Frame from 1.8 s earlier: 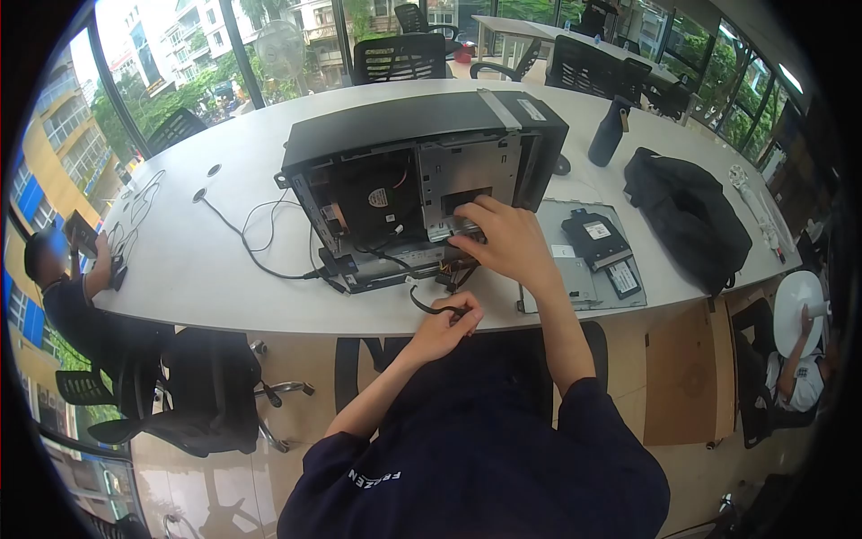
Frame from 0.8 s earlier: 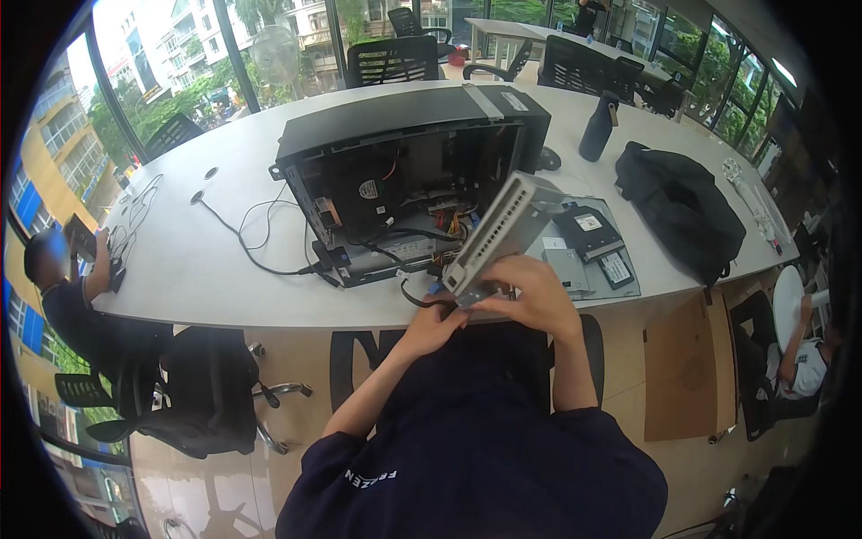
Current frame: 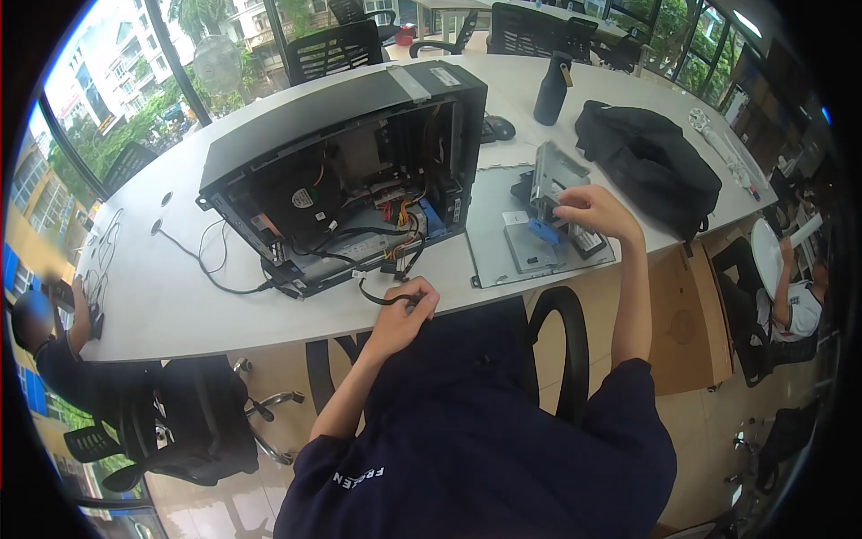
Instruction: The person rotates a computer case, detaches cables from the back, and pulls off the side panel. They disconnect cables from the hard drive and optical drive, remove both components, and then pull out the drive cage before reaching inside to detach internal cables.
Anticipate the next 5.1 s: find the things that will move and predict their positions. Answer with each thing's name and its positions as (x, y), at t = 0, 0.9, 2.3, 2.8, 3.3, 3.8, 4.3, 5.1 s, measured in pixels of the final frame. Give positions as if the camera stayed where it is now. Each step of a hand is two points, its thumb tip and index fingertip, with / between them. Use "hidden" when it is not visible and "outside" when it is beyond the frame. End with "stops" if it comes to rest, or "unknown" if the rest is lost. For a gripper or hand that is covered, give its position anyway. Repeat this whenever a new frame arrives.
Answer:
black desktop computer case: (347, 178) (347, 178) (350, 178) (354, 183) (370, 219) (370, 227) stops
short black drive data cable: (374, 299) (357, 207) stops
left hand: (435, 295)/(431, 305) (263, 278)/(248, 258) (240, 166)/(270, 173) (267, 173)/(276, 181) (293, 204)/(304, 221) (294, 208)/(296, 230) (297, 206)/(292, 231) (290, 210)/(291, 200)
right hand: (559, 211)/(563, 208) (495, 169)/(494, 122) (424, 107)/(423, 100) (424, 114)/(424, 113) (427, 152)/(433, 161) (427, 162)/(435, 167) (427, 166)/(431, 161) (432, 167)/(439, 122)

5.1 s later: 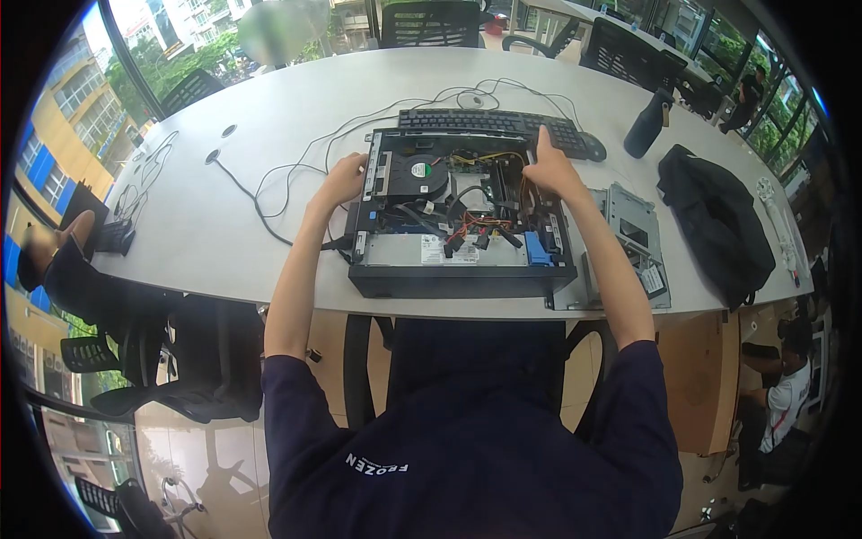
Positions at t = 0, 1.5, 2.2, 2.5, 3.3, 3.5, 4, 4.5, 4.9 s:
bunch of black power and USB cables: (267, 228) (267, 228) (267, 228) (267, 228) (267, 228) (267, 228) (267, 219) (258, 234) (253, 240)
left hand: (371, 173)/(373, 163) (363, 141)/(385, 152) (399, 107)/(402, 138) (407, 111)/(412, 136) (367, 121)/(388, 144) (362, 123)/(387, 141) (361, 211)/(364, 207) (346, 234)/(344, 226) (331, 213)/(324, 217)
right hand: (529, 169)/(544, 127) (525, 168)/(530, 149) (529, 175)/(523, 146) (531, 173)/(525, 143) (534, 179)/(527, 148) (531, 182)/(529, 153) (531, 183)/(534, 151) (534, 181)/(530, 157) (534, 180)/(527, 154)

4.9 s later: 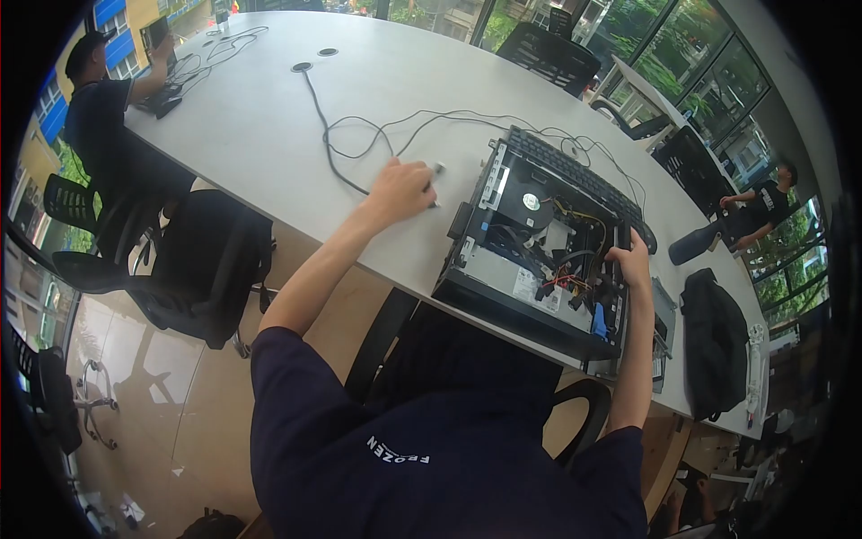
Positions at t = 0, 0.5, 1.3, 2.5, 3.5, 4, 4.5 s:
left hand: (430, 190)/(420, 190) (452, 195)/(439, 178) (495, 276)/(491, 282) (514, 267)/(502, 280) (521, 261)/(509, 276) (521, 257)/(507, 277) (521, 253)/(508, 271)
right hand: (612, 252)/(613, 228) (608, 251)/(616, 226) (606, 240)/(617, 225) (606, 238)/(614, 225) (602, 239)/(612, 226) (603, 235)/(611, 220) (600, 229)/(608, 217)

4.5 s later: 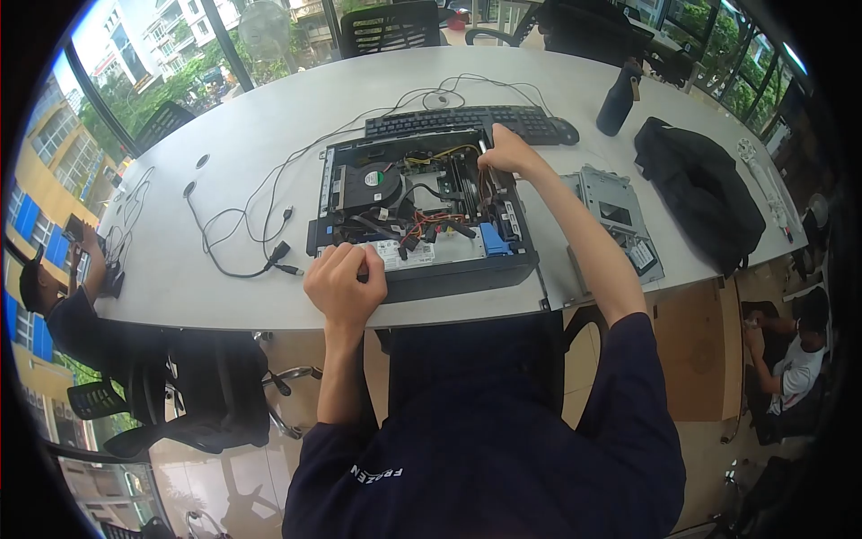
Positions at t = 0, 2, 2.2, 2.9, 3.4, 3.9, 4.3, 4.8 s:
left hand: (365, 248)/(362, 271) (417, 246)/(408, 261) stops
right hand: (482, 157)/(488, 138) (451, 163)/(451, 156) (450, 163)/(450, 155) (449, 162)/(450, 153) (450, 160)/(450, 153) (447, 163)/(448, 156) (448, 161)/(446, 151) (460, 221)/(448, 197)

